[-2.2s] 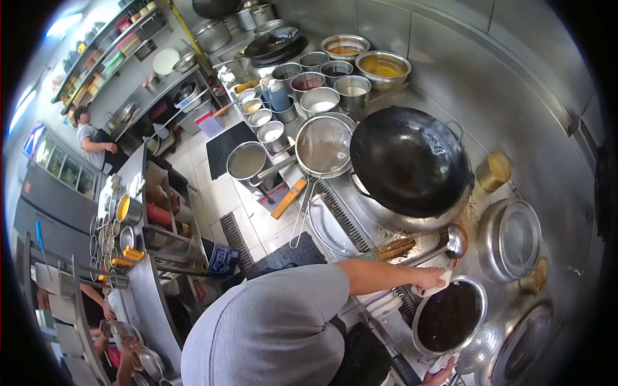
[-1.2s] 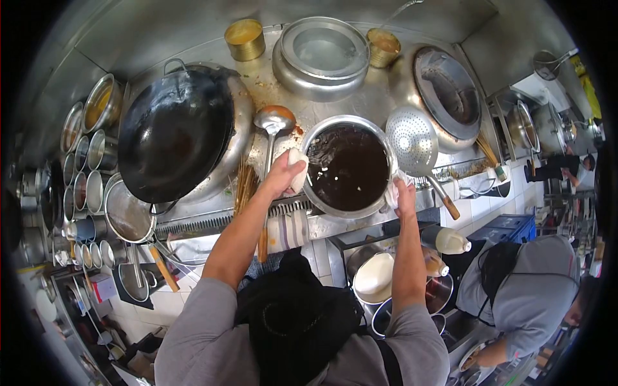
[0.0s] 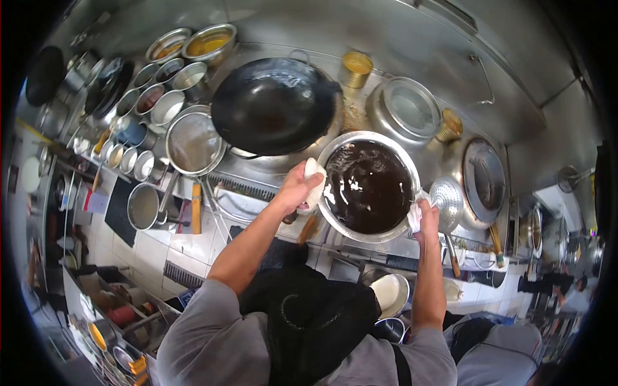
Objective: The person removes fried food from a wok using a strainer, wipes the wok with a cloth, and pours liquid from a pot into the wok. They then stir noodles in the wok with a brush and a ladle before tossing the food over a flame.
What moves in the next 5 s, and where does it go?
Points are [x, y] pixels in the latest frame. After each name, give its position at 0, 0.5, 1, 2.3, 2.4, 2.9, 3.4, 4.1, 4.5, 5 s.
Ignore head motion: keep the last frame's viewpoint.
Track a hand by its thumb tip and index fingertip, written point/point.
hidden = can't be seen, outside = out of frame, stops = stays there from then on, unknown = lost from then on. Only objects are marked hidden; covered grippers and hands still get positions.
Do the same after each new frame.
steel basin of dark oil: [368, 186] [281, 195] [165, 233] [64, 239] [61, 237] [51, 217] [43, 187] [48, 139] [62, 119] [70, 113]
folded cream cloth: [312, 183] [224, 211] [138, 257] [69, 266] [65, 263] [53, 241] [42, 207] [45, 154] [57, 132] [65, 126]
crumpled white rag: [417, 211] [362, 194] [235, 200] [77, 203] [74, 202] [64, 189] [55, 164] [60, 126] [74, 110] [81, 107]
left hand: [322, 171]/[321, 167] [226, 197]/[229, 191] [133, 250]/[135, 242] [64, 259]/[66, 258] [61, 256]/[62, 255] [50, 234]/[51, 233] [40, 202]/[42, 200] [45, 150]/[46, 149] [57, 128]/[59, 127] [65, 121]/[67, 121]
right hand: [418, 197]/[415, 195] [356, 181]/[354, 182] [223, 189]/[224, 191] [73, 199]/[74, 201] [71, 199]/[71, 200] [61, 186]/[62, 187] [53, 163]/[55, 164] [59, 124]/[60, 124] [74, 107]/[74, 107] [81, 103]/[82, 103]

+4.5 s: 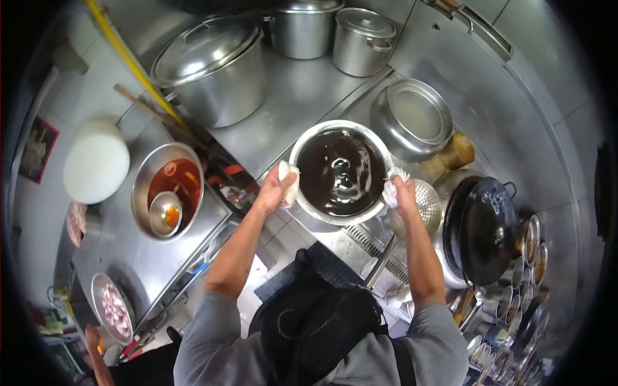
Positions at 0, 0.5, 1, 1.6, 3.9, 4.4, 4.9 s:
steel basin of dark oil: [341, 172] [350, 157] [386, 177] hidden hidden hidden hidden
folded cream cloth: [288, 183] [302, 166] [260, 176] [447, 337] outside outside outside
crumpled white rag: [393, 187] [393, 177] [442, 209] outside hidden hidden hidden
left hand: [295, 171]/[293, 166] [310, 155]/[309, 151] [251, 159]/[263, 156] [461, 328]/[467, 335] outside [485, 384]/[482, 382] outside/[477, 385]
right hand: [392, 175]/[389, 172] [393, 165]/[391, 163] [453, 201]/[447, 199] outside outside [483, 383]/[483, 376] [480, 381]/[477, 379]

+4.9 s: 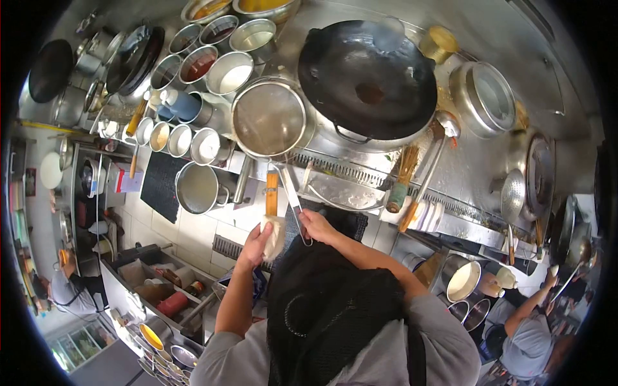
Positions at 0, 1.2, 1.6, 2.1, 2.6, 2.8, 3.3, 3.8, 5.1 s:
folded cream cloth: [273, 237] [312, 204] [324, 179] [345, 144] [360, 148] [354, 147] [356, 143] [355, 147] [351, 153]
steel ladle with wooden handle: [446, 124] [468, 30] [442, 38] [463, 34] [494, 61] [498, 77] [497, 93] [434, 88] [484, 51]
left hand: [269, 221]/[278, 220] [295, 192]/[315, 183] [303, 165]/[319, 158] [349, 126]/[344, 124] [355, 131]/[363, 130] [351, 132]/[359, 131] [362, 130]/[361, 131] [353, 135]/[354, 135] [342, 142]/[354, 137]
right hand: [300, 213]/[297, 212] [473, 123]/[478, 110] [460, 70]/[459, 71] [482, 107]/[487, 96] [493, 129]/[500, 122] [492, 133]/[498, 128] [516, 142]/[513, 141] [473, 179]/[470, 165] [483, 147]/[491, 136]

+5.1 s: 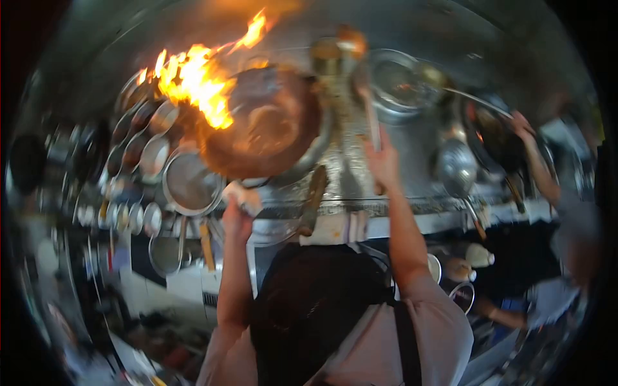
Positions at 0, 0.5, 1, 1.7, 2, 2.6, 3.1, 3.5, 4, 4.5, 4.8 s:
folded cream cloth: [242, 198] [251, 195] [250, 191] [221, 222] [222, 224] [220, 230] stops
steel ladle with wooden handle: [351, 42] [400, 72] [350, 85] [307, 74] [398, 63] [358, 81] [244, 135] [246, 122] [248, 123] [213, 159] [199, 207]
bamboo wok brush: [313, 200] [313, 200] [313, 200] [313, 200] [313, 200] [313, 200] [313, 200] [313, 200] [313, 200] [313, 200] [294, 173]
left hand: [230, 192]/[242, 184] [238, 187]/[249, 181] [242, 178]/[249, 178] [222, 225]/[212, 221] [223, 223]/[211, 217] [211, 242]/[197, 235] [215, 247]/[204, 243] [221, 255]/[195, 245] [223, 256]/[195, 251] [249, 223]/[220, 201] [186, 207]/[177, 202]
right hand: [369, 141]/[379, 125] [399, 117]/[402, 115] [406, 128]/[406, 136] [358, 170]/[363, 148] [405, 134]/[414, 121] [409, 115]/[395, 118] [314, 158]/[311, 163] [299, 177]/[304, 157] [294, 174]/[301, 159] [272, 192]/[275, 190] [305, 196]/[317, 180]

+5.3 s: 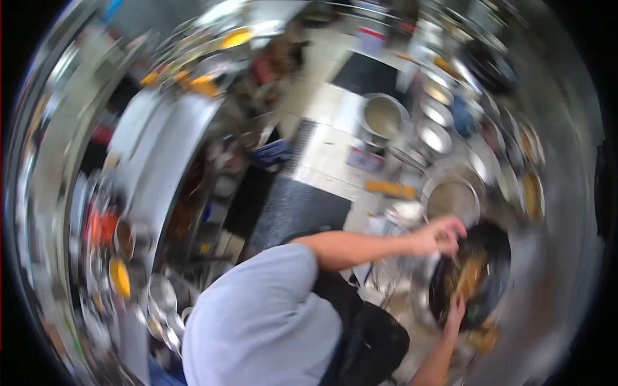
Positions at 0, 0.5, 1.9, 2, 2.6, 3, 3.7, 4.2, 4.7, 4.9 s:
steel ladle with wooden handle: [470, 266] [498, 276] [495, 284] [488, 285] [498, 280] [494, 283] [496, 278] [490, 287] [493, 276] [495, 273]
bamboo wok brush: [467, 283] [471, 286] [475, 277] [476, 286] [468, 288] [469, 297] [474, 264] [480, 298] [469, 302] [474, 297]
left hand: [456, 246]/[462, 236] [484, 227]/[488, 220] [455, 225]/[461, 219] [446, 229]/[454, 224] [455, 224]/[467, 225] [448, 230]/[463, 230] [447, 239]/[438, 251] [436, 239]/[433, 236] [441, 237]/[436, 241] [440, 240]/[434, 245]
right hand: [457, 296]/[465, 291] [468, 302]/[476, 298] [464, 293]/[476, 292] [464, 302]/[476, 300] [460, 296]/[465, 301] [460, 303]/[470, 306] [459, 291]/[476, 289] [468, 304]/[479, 307] [459, 310]/[471, 312] [460, 309]/[472, 313]

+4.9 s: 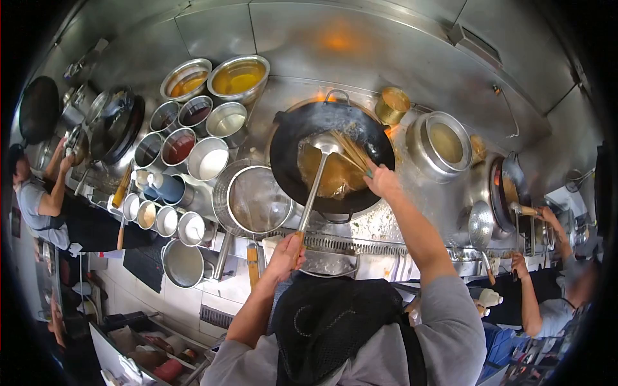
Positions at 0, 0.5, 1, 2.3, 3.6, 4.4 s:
steel ladle with wooden handle: [327, 145] [335, 144] [328, 143] [323, 146] [360, 124] [418, 184]
bamboo wok brush: [354, 154] [342, 139] [374, 112] [364, 183] [402, 145] [463, 166]
left hand: [297, 235]/[303, 234] [297, 237]/[294, 229] [287, 240]/[277, 228] [297, 239]/[300, 241] [288, 250]/[284, 237] [373, 273]/[369, 264]
right hand: [369, 173]/[372, 154] [353, 164]/[354, 144] [380, 138]/[389, 118] [367, 206]/[382, 186] [430, 148]/[423, 126] [466, 192]/[473, 176]

